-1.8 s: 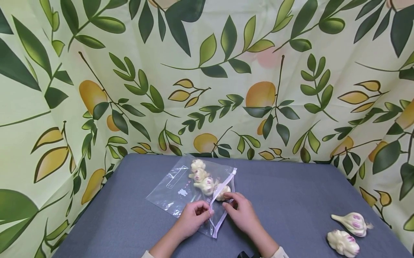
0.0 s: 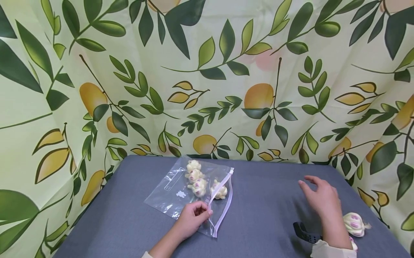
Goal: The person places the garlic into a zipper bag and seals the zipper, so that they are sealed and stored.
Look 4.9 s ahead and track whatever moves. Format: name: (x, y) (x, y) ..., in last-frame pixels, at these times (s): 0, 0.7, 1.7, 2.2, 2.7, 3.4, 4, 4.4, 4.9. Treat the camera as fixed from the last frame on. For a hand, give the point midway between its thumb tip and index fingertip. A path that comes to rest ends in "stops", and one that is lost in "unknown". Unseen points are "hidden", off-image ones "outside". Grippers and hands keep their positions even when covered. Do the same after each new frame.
white garlic bulb with purple streaks: (354, 224) (328, 215) (268, 199) (262, 198) (257, 195) (227, 202) (219, 203) (213, 202) (206, 197)
right hand: (307, 180) (327, 198) (265, 198) (258, 196) (257, 193) (230, 204) (227, 207) (219, 212) (215, 216)

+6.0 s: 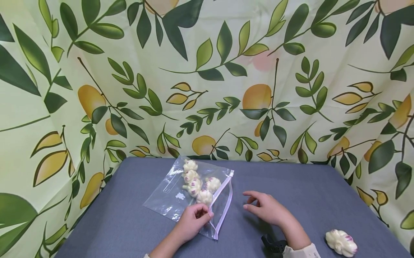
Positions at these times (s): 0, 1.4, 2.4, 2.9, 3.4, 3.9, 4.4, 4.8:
white garlic bulb with purple streaks: (342, 243) (326, 230) (258, 205) (256, 205) (254, 204) (232, 198) (221, 196) (218, 198)
right hand: (246, 202) (321, 222) (257, 206) (255, 210) (254, 207) (232, 201) (222, 199) (222, 203)

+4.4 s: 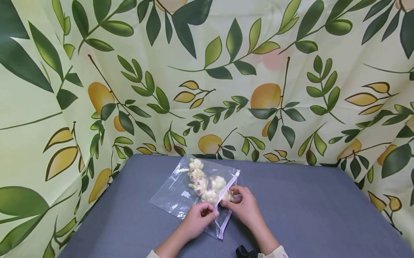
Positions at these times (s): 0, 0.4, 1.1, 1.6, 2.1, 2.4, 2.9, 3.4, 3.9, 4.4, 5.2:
clear plastic zipper bag: (195, 194) (194, 194) (195, 194) (197, 195) (200, 199) stops
white garlic bulb: (218, 183) (218, 183) (211, 176) (212, 177) (216, 180) stops
white garlic bulb with purple streaks: (210, 197) (210, 197) (201, 200) (205, 202) (209, 206) (209, 205) (208, 199) (208, 198) (207, 198) hidden hidden
white garlic bulb with purple streaks: (227, 196) (224, 198) (213, 189) (215, 190) (218, 192) (220, 192) (222, 191) (222, 190) (221, 191) hidden hidden
left hand: (219, 218) (220, 217) (221, 217) (225, 226) (226, 235) (228, 237) (227, 216) (230, 231) (231, 227) (243, 194) (250, 182)
right hand: (228, 199) (227, 203) (233, 200) (244, 188) (242, 199) (244, 198) (246, 194) (247, 193) (247, 189) (247, 186) (248, 184)

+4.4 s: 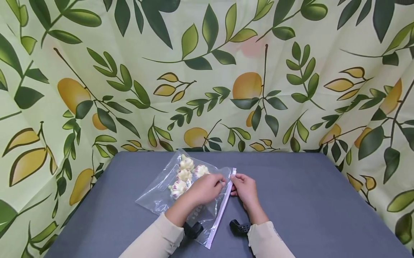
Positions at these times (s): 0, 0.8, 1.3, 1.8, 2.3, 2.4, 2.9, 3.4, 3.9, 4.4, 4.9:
white garlic bulb: (202, 171) (202, 173) (203, 172) (200, 171) (198, 171) (198, 170) (196, 170) (194, 169) stops
left hand: (228, 185) (236, 173) (236, 172) (231, 165) (232, 166) (232, 166) (229, 164) (224, 159) (223, 157) stops
right hand: (233, 177) (234, 176) (234, 179) (230, 182) (229, 182) (229, 183) (229, 185) (228, 187) (228, 191) (228, 198) (227, 208)

